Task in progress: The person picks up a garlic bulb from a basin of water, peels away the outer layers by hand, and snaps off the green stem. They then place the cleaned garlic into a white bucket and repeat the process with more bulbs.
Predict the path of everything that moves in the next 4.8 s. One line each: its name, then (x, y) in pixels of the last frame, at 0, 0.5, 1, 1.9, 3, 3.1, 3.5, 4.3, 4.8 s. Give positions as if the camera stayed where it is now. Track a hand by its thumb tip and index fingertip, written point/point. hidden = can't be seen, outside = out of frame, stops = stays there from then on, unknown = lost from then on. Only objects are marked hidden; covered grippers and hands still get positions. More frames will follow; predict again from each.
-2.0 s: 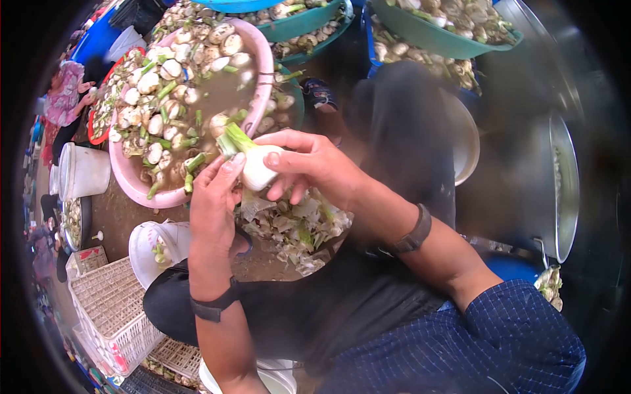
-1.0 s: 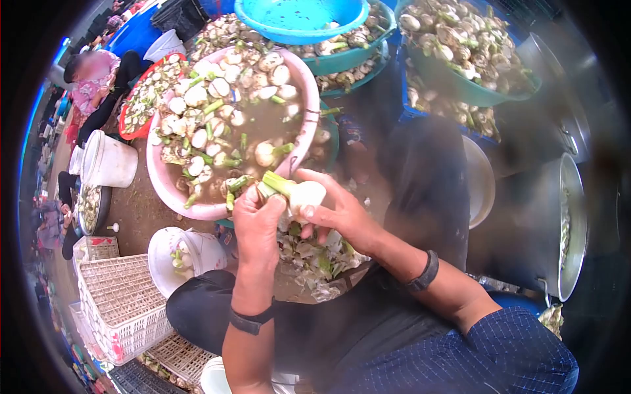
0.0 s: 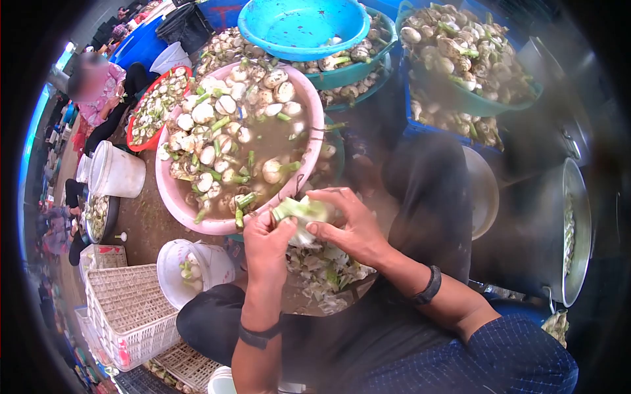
large garlic bulb with green stem: (314, 210) (313, 215) (326, 204) (315, 230) (489, 136) (502, 147) hidden hidden hidden
garlic bulb with green stem: (273, 170) (273, 170) (273, 170) (273, 170) (273, 170) (273, 170) (273, 170) (269, 169) (308, 206)
left hand: (296, 219)/(299, 208) (286, 224)/(289, 210) (267, 232)/(264, 221) (287, 227)/(281, 225) (287, 235)/(292, 217) (293, 234)/(296, 218) (295, 223)/(300, 209) (211, 193)/(215, 183) (303, 213)/(296, 189)
right hand: (310, 226)/(312, 197) (319, 213)/(320, 201) (333, 199)/(330, 186) (319, 229)/(312, 216) (517, 138)/(504, 124) (521, 148)/(514, 141) (484, 171)/(482, 165) (272, 178)/(265, 160) (308, 177)/(305, 192)

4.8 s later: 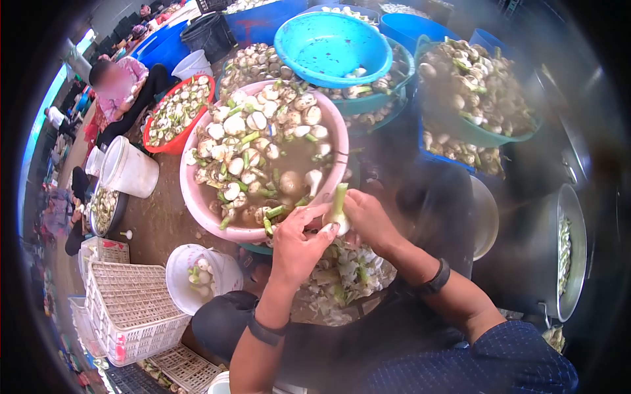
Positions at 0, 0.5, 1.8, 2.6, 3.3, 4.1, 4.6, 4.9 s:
garlic bulb with green stem: (336, 221) (339, 235) (344, 228) (337, 233) (347, 235) (347, 228) (343, 235) (343, 234)
left hand: (333, 226)/(328, 205) (321, 232)/(325, 227) (320, 230)/(321, 222) (316, 228)/(312, 230) (315, 234)/(309, 235) (341, 247)/(333, 229) (333, 237)/(330, 233) (329, 234)/(329, 235)
right hand: (339, 195)/(333, 208) (337, 255)/(338, 223) (363, 209)/(338, 238) (352, 243)/(333, 219) (360, 216)/(339, 218) (355, 220)/(351, 213) (343, 237)/(347, 227) (346, 234)/(351, 227)

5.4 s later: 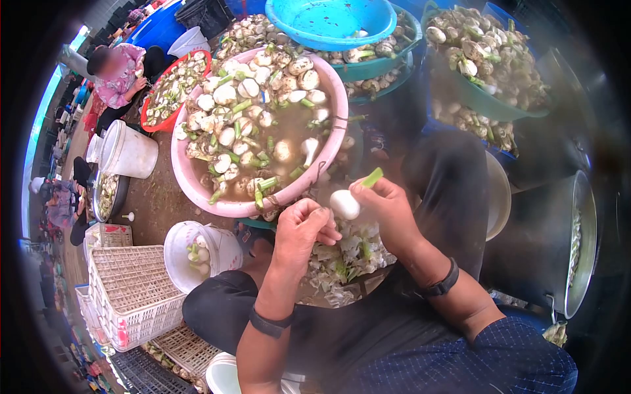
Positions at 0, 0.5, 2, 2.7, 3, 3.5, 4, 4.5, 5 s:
garlic bulb with green stem: (345, 203) (327, 196) (340, 192) (343, 184) (343, 206) (355, 214) (357, 235) (348, 224) (354, 235)
garlic bulb with green stem: (284, 151) (284, 151) (284, 151) (284, 151) (284, 151) (282, 155) (333, 206) (326, 215) (330, 215)
left hand: (324, 208)/(326, 217) (332, 211)/(322, 185) (326, 200)/(325, 204) (284, 179)/(281, 160) (283, 165)/(279, 137) (296, 169)/(277, 143) (324, 220)/(321, 188) (317, 212)/(312, 210) (314, 208)/(312, 205)
right hand: (356, 186)/(353, 191) (349, 192)/(344, 192) (360, 182)/(358, 193) (373, 171)/(360, 183) (368, 174)/(352, 189) (354, 179)/(333, 185) (336, 221)/(327, 195) (324, 232)/(328, 209) (332, 224)/(332, 205)

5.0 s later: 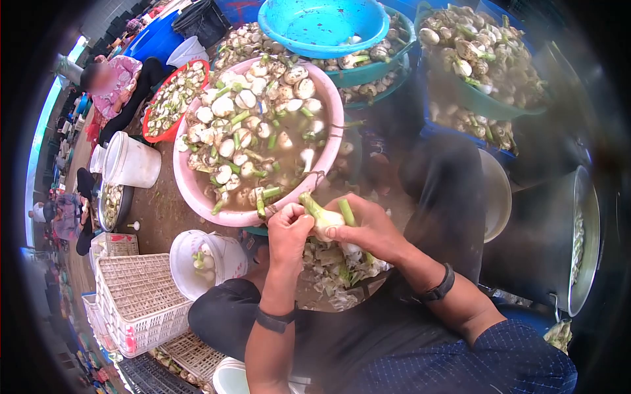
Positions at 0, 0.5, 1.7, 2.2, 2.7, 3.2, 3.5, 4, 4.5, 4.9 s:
garlic bulb with green stem: (351, 242) (354, 241) (348, 245) (359, 239) (349, 241) (356, 219) (356, 225) (359, 224) (355, 230) (352, 234)
garlic bulb with green stem: (327, 223) (326, 225) (324, 214) (332, 215) (322, 206) (331, 205) (330, 204) (328, 203) (332, 207) (325, 214)
left hand: (313, 216)/(311, 213) (311, 214)/(309, 214) (305, 205)/(310, 209) (303, 214)/(302, 213) (293, 211)/(291, 217) (310, 214)/(304, 220) (297, 213)/(296, 211) (252, 212)/(255, 204) (321, 222)/(321, 217) (305, 219)/(303, 217)
right hand: (329, 233)/(329, 213) (332, 226)/(326, 214) (327, 219)/(323, 206) (349, 197)/(326, 222) (331, 215)/(325, 207) (333, 218)/(338, 196) (339, 208)/(339, 198) (346, 205)/(341, 198) (336, 221)/(340, 205) (336, 231)/(334, 213)

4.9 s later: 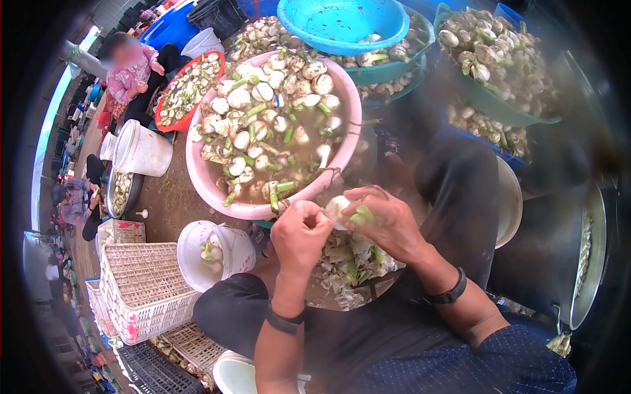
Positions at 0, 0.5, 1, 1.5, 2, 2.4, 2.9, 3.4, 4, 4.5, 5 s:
garlic bulb with green stem: (367, 233) (363, 238) (367, 238) (370, 239) (373, 240) (386, 220) (386, 214) (371, 224) (396, 222) (509, 198) hidden
garlic bulb with green stem: (340, 212) (340, 209) (341, 210) (338, 222) (341, 231) (356, 205) (360, 193) (346, 203) (365, 196) (498, 186) hidden
left hand: (319, 215)/(317, 213) (320, 223)/(320, 206) (332, 220)/(332, 214) (323, 217)/(320, 218) (336, 235)/(332, 239) (343, 266)/(336, 265) (350, 244)/(345, 219) (350, 226)/(352, 227) (287, 202)/(307, 203) (319, 209)/(326, 207) (263, 161)/(262, 153)
right hand: (350, 229)/(349, 211) (353, 226)/(348, 209) (355, 226)/(350, 211) (349, 230)/(344, 219) (359, 218)/(350, 208) (378, 190)/(366, 180) (384, 178)/(372, 178) (368, 189)/(361, 189) (396, 174)/(369, 180) (511, 178)/(509, 178) (472, 133)/(463, 116)

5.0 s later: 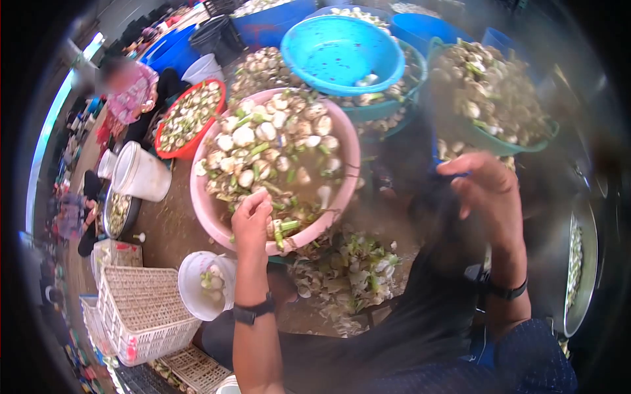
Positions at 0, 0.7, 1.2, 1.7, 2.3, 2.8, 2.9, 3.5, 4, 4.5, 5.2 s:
small garlic bulb with pale stem: (324, 194) (317, 196) (332, 248) (334, 251) (349, 242) (341, 247) stops
left hand: (269, 202)/(267, 194) (318, 205)/(317, 183) (321, 256)/(318, 240) (323, 246)/(325, 242) (338, 237)/(336, 238) (326, 244)/(327, 248) (327, 243)/(327, 248) (323, 241)/(323, 240) (324, 238)/(328, 239) (324, 246)/(319, 248) (329, 248)/(331, 237)
right hand: (460, 183)/(452, 170) (352, 212)/(345, 201) (341, 266)/(332, 222) (333, 264)/(338, 239) (342, 261)/(352, 233) (337, 266)/(341, 237) (337, 266)/(341, 238) (344, 251)/(336, 235) (352, 244)/(343, 236) (358, 233)/(336, 243) (355, 236)/(342, 232)

